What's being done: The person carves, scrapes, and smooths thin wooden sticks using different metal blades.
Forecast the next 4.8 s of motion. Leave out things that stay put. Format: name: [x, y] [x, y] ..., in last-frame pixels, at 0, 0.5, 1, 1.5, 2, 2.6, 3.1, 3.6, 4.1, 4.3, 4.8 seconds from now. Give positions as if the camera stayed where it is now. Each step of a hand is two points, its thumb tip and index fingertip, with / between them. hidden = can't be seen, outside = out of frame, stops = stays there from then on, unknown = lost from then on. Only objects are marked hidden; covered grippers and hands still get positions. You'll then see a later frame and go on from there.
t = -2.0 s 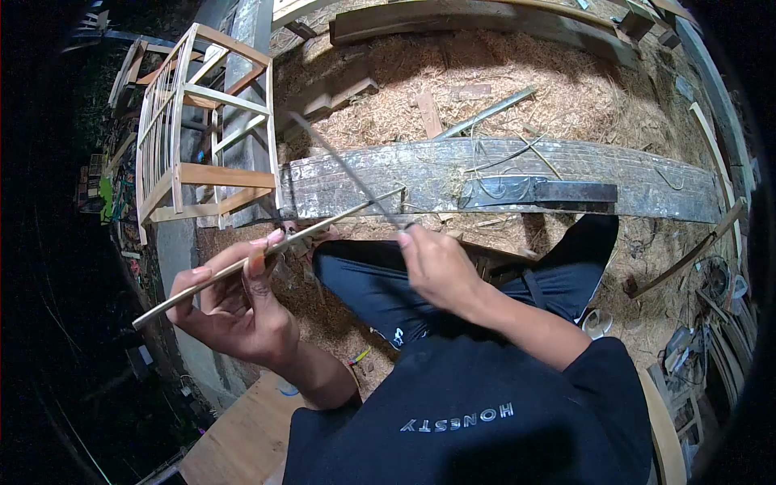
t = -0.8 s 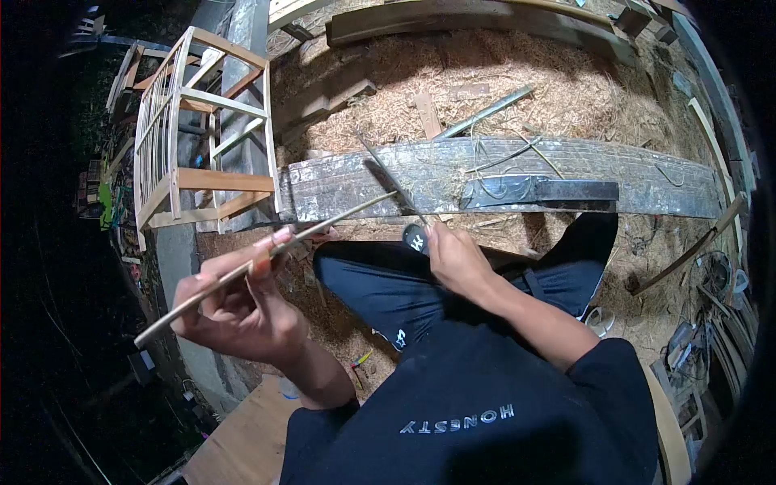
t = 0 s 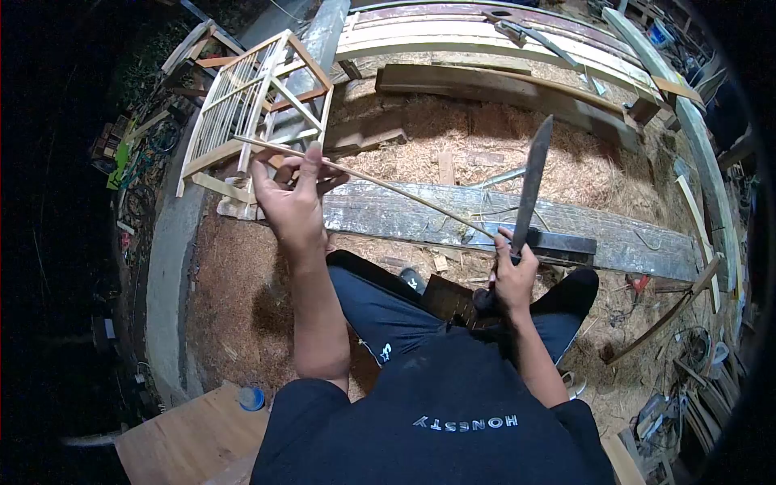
thin wooden stick: [370, 179] [379, 192] [319, 211] [310, 240] [341, 235] [361, 235] [423, 236] [455, 246] [482, 255] [496, 256] [496, 281]
machete with curved black handle: [523, 224] [531, 230] [498, 219] [429, 210] [417, 213] stops
flat rectangular blade with hole: [543, 241] [543, 241] [543, 241] [543, 241] [543, 241] [543, 241] [540, 239] [562, 233] [578, 237] [569, 242] [546, 269]
left hand: [314, 147]/[286, 141] [321, 164]/[317, 153] [282, 170]/[281, 149] [322, 224]/[320, 213] [343, 238]/[346, 229] [362, 236]/[368, 228] [425, 241]/[428, 232] [455, 250]/[457, 242] [483, 255]/[486, 246] [496, 259]/[497, 253] [512, 275]/[517, 273]
right hand: [498, 237]/[496, 237] [510, 250]/[506, 265] [503, 242]/[488, 241] [429, 228]/[434, 214] [410, 231]/[415, 213] [446, 212]/[443, 195] [530, 249]/[538, 225] [578, 249]/[586, 232] [580, 260]/[588, 239] [571, 270]/[579, 245] [550, 295]/[555, 272]

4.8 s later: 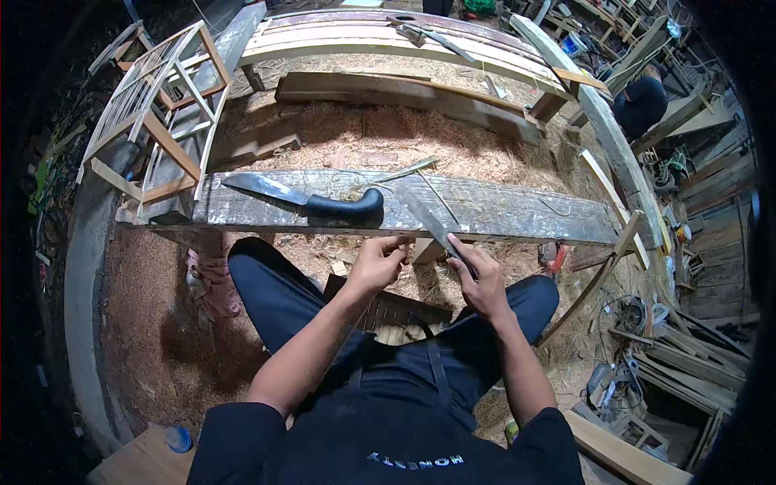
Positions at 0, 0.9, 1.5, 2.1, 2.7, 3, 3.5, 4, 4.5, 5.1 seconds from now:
thin wooden stick: [390, 257] [397, 296] [399, 292] [395, 300] stops
flat rectangular blade with hole: [445, 238] [427, 252] [428, 251] [429, 254] [436, 246] [424, 259] [439, 242] [440, 242] [423, 257] [427, 250]
left hand: [407, 247]/[413, 246] [420, 255]/[421, 265] [422, 255]/[422, 264] [422, 255]/[428, 261] [426, 258]/[429, 258] [424, 260]/[423, 275] [425, 256]/[429, 261] [422, 257]/[427, 267] stops
right hand: [453, 262]/[454, 234] [443, 271]/[437, 245] [446, 270]/[441, 242] [444, 269]/[441, 246] [455, 261]/[457, 236] [444, 274]/[441, 248] [453, 262]/[454, 236] [452, 262]/[454, 237] [442, 276]/[438, 249] [442, 269]/[441, 241]

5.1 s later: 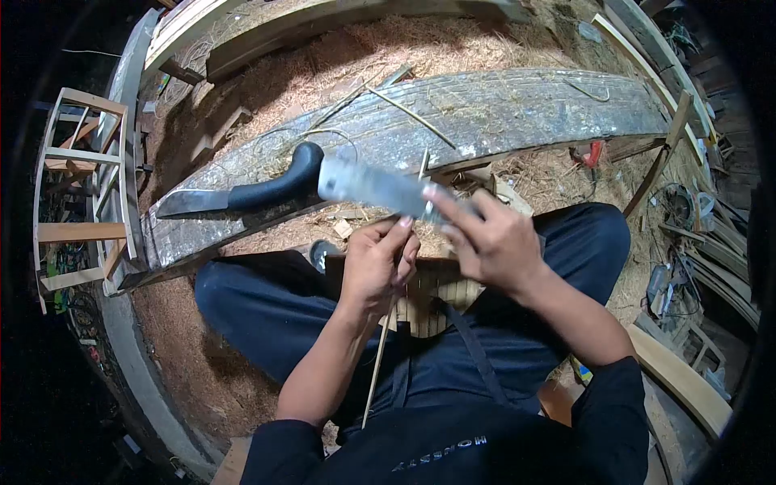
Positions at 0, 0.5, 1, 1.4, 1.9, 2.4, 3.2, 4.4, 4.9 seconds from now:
flat rectangular blade with hole: [418, 200] [412, 216] [432, 180] [416, 206] [435, 178] [422, 202] [439, 173] [445, 174] [483, 157]
left hand: [404, 219]/[415, 240] [404, 226]/[420, 230] [409, 219]/[420, 239] [406, 224]/[420, 222] [411, 222]/[424, 222] [416, 222]/[429, 222] [417, 226]/[428, 223] stops
right hand: [446, 231]/[431, 191] [442, 246]/[425, 209] [461, 218]/[446, 173] [444, 238]/[430, 199] [452, 217]/[441, 178] [449, 233]/[433, 198] [460, 204]/[450, 165] [461, 202]/[461, 160] [500, 165]/[474, 200]

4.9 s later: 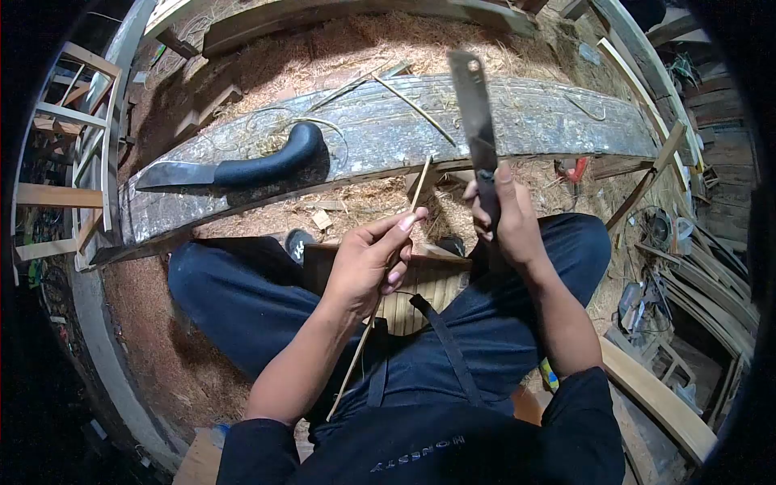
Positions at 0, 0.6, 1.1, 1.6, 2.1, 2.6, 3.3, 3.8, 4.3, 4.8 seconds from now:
flat rectangular blade with hole: [484, 158] [429, 210] [430, 190] [435, 178] [432, 190] [422, 206] [428, 189] [423, 187] [420, 200] [447, 158]
left hand: [408, 221]/[419, 213] [406, 226]/[411, 226] [412, 216]/[411, 230] [413, 218]/[420, 223] [418, 217]/[423, 221] [415, 216]/[422, 217] [407, 220]/[413, 231] [412, 212]/[417, 218] [412, 220]/[418, 227] [414, 226]/[423, 219]
right hand: [501, 167]/[470, 199] [428, 229]/[455, 214] [428, 214]/[458, 209] [434, 200]/[463, 199] [437, 203]/[465, 203] [428, 221]/[455, 213] [430, 213]/[458, 210] [423, 211]/[451, 200] [430, 212]/[459, 209] [445, 178]/[466, 183]

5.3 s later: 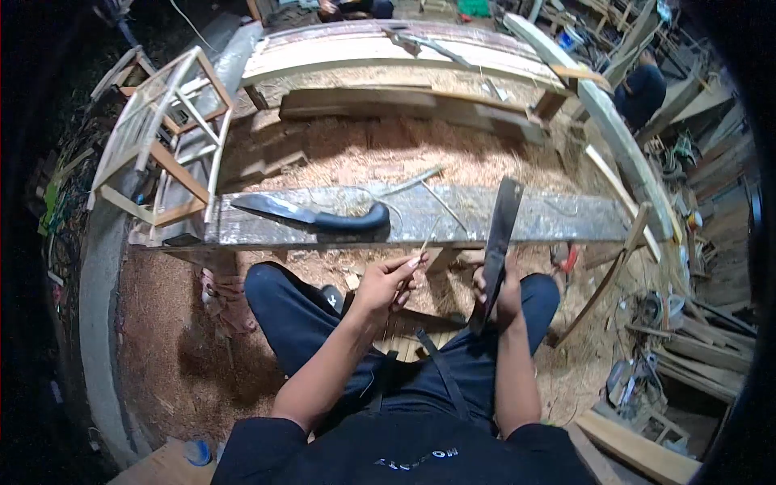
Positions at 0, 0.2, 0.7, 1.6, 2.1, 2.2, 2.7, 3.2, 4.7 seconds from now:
thin wooden stick: [400, 286] [399, 267] [390, 263] [389, 267] [377, 283] [376, 284] [379, 285] [386, 288] [380, 263]
flat rectangular blade with hole: [496, 252] [491, 255] [470, 231] [430, 253] [421, 259] [421, 262] [456, 238] [428, 259] [489, 214]
left hand: [416, 261]/[426, 258] [408, 252]/[421, 249] [404, 241]/[417, 243] [402, 268]/[421, 255] [384, 284]/[398, 281] [386, 284]/[398, 280] [400, 274]/[408, 268] [396, 287]/[404, 285] [393, 250]/[393, 246]
right hand: [513, 250]/[471, 262] [509, 259]/[455, 267] [488, 241]/[445, 231] [449, 258]/[425, 263] [438, 266]/[416, 277] [439, 271]/[419, 282] [479, 239]/[464, 249] [442, 266]/[427, 285] [493, 215]/[480, 223]

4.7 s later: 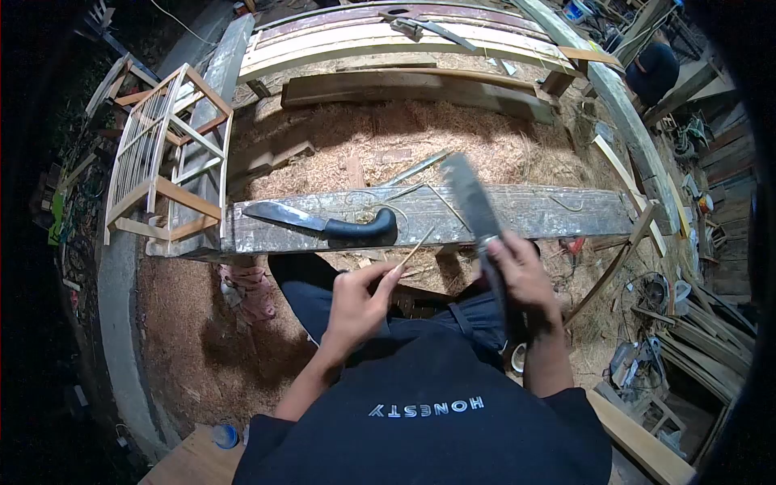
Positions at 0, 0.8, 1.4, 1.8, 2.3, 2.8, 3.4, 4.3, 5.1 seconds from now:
thin wooden stick: [386, 284] [400, 271] [399, 271] [393, 278] [391, 276] [398, 264] [426, 252] [418, 302] [401, 313]
flat rectangular blade with hole: [487, 236] [436, 242] [434, 244] [426, 253] [511, 193] [442, 243] [494, 219] [489, 257] [464, 253]
left hand: [397, 272]/[397, 265] [415, 268]/[415, 249] [416, 259]/[419, 246] [409, 271]/[417, 273] [409, 275]/[414, 253] [418, 256]/[426, 250] [430, 255]/[433, 237] [421, 297]/[427, 286] [424, 280]/[430, 259]
right hand: [490, 239]/[478, 243] [425, 262]/[452, 230] [429, 263]/[434, 230] [431, 274]/[429, 240] [506, 211]/[515, 182] [442, 263]/[447, 235] [477, 216]/[470, 210] [468, 256]/[469, 247] [461, 271]/[478, 247]

